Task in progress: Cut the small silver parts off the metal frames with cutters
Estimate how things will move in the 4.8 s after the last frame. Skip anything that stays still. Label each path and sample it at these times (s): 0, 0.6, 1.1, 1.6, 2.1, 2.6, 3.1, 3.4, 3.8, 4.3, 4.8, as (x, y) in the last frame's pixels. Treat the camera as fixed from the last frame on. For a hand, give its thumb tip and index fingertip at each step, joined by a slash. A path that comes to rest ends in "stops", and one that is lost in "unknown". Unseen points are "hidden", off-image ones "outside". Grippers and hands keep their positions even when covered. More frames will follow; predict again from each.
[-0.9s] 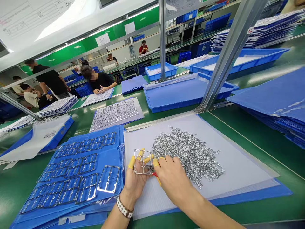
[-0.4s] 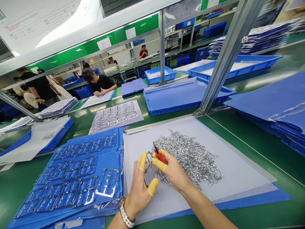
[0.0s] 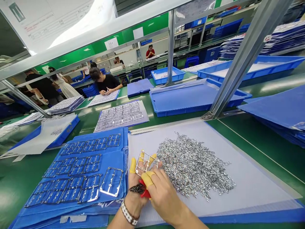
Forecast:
red-handled cutters: (142, 189) (154, 173) (150, 173) (149, 173) (150, 174) (155, 166) (155, 166) (155, 167) (160, 169) (161, 168) (165, 166)
metal frame with small silver parts: (147, 165) (144, 167) (143, 168) (143, 167) (145, 169) (147, 171) (147, 171) (147, 171) (151, 173) (152, 174) (147, 170)
left hand: (137, 157)/(146, 150) (136, 155)/(144, 148) (138, 158)/(144, 150) (138, 158)/(143, 150) (140, 159)/(146, 152) (139, 160)/(148, 153) (141, 160)/(147, 153) (142, 160)/(148, 154) (143, 159)/(152, 154) (141, 157)/(153, 154) (136, 157)/(147, 154)
right hand: (151, 182)/(143, 175) (154, 174)/(153, 163) (152, 174)/(152, 166) (154, 172)/(151, 167) (158, 174)/(153, 171) (159, 167)/(159, 162) (158, 168)/(158, 162) (159, 168)/(159, 163) (162, 169)/(162, 163) (163, 169)/(162, 162) (165, 168)/(163, 160)

